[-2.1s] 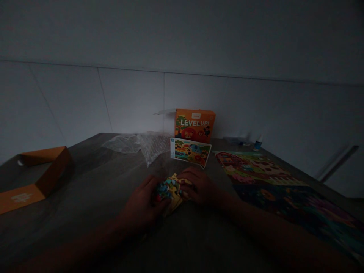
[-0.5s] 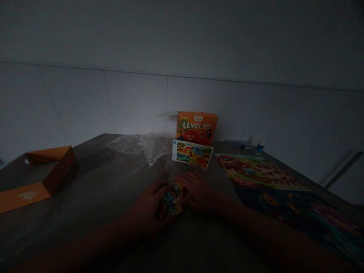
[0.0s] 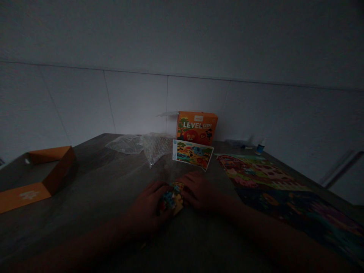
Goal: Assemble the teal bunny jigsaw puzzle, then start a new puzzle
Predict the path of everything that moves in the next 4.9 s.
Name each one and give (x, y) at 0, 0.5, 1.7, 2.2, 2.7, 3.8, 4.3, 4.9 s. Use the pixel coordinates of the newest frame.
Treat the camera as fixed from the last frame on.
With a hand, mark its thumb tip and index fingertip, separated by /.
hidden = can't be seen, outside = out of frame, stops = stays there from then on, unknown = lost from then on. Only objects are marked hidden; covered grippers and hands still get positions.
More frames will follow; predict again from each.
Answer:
left hand: (171, 209)/(175, 193) (171, 209)/(176, 194) (170, 205)/(171, 183) (171, 206)/(172, 185) (171, 208)/(174, 189) (171, 210)/(175, 192) stops
right hand: (181, 193)/(176, 184) (181, 193)/(175, 187) (183, 189)/(178, 177) (187, 186)/(180, 181) (187, 188)/(181, 185) (186, 188)/(181, 187) (183, 192)/(181, 191) (183, 191)/(181, 192)

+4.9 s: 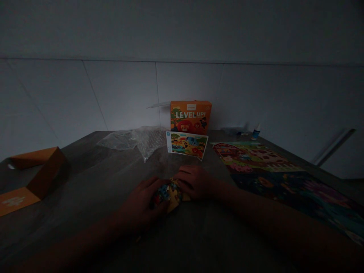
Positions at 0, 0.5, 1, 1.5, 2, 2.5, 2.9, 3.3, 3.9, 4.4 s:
stack of jigsaw puzzle pieces: (169, 194) (169, 193) (168, 191) (167, 194) (165, 191) (168, 183) (169, 181) (168, 179) (167, 186) (169, 185)
left hand: (166, 202)/(171, 185) (166, 202)/(171, 185) (166, 200)/(166, 176) (169, 199)/(170, 181) (166, 194)/(166, 184) (162, 187)/(163, 181) (165, 190)/(165, 182) (163, 187)/(163, 174) (163, 190)/(165, 178) (163, 190)/(166, 183)
right hand: (178, 183)/(176, 183) (177, 182)/(176, 183) (179, 180)/(173, 175) (180, 177)/(173, 175) (173, 209)/(176, 195) (180, 182)/(179, 182) (183, 179)/(175, 177) (180, 184)/(174, 181) (174, 196)/(175, 188) (175, 190)/(171, 181)

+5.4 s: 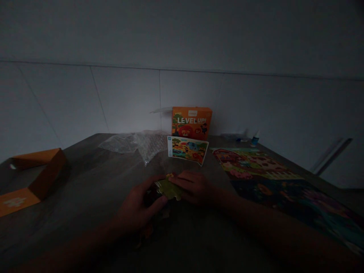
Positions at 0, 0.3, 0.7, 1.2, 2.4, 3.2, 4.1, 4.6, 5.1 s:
left hand: (165, 195)/(167, 179) (165, 199)/(166, 177) (165, 196)/(167, 181) (165, 194)/(166, 191) (165, 194)/(167, 192) (166, 196)/(169, 195) (166, 197)/(170, 195) (166, 196)/(169, 194) (165, 193)/(166, 198)
right hand: (178, 193)/(168, 180) (185, 192)/(170, 180) (176, 194)/(170, 173) (177, 191)/(171, 177) (178, 190)/(174, 179) (177, 190)/(173, 179) (177, 190)/(173, 180) (177, 190)/(173, 180) (181, 180)/(180, 181)

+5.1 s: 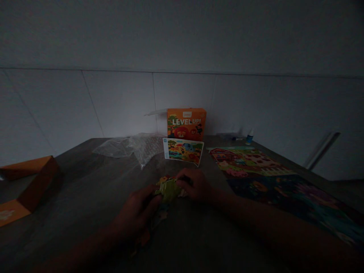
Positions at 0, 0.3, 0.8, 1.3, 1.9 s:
right hand: (177, 182)/(177, 183) (182, 176)/(182, 177) (181, 178)/(180, 179) (179, 182)/(178, 184) (178, 184)/(177, 185)

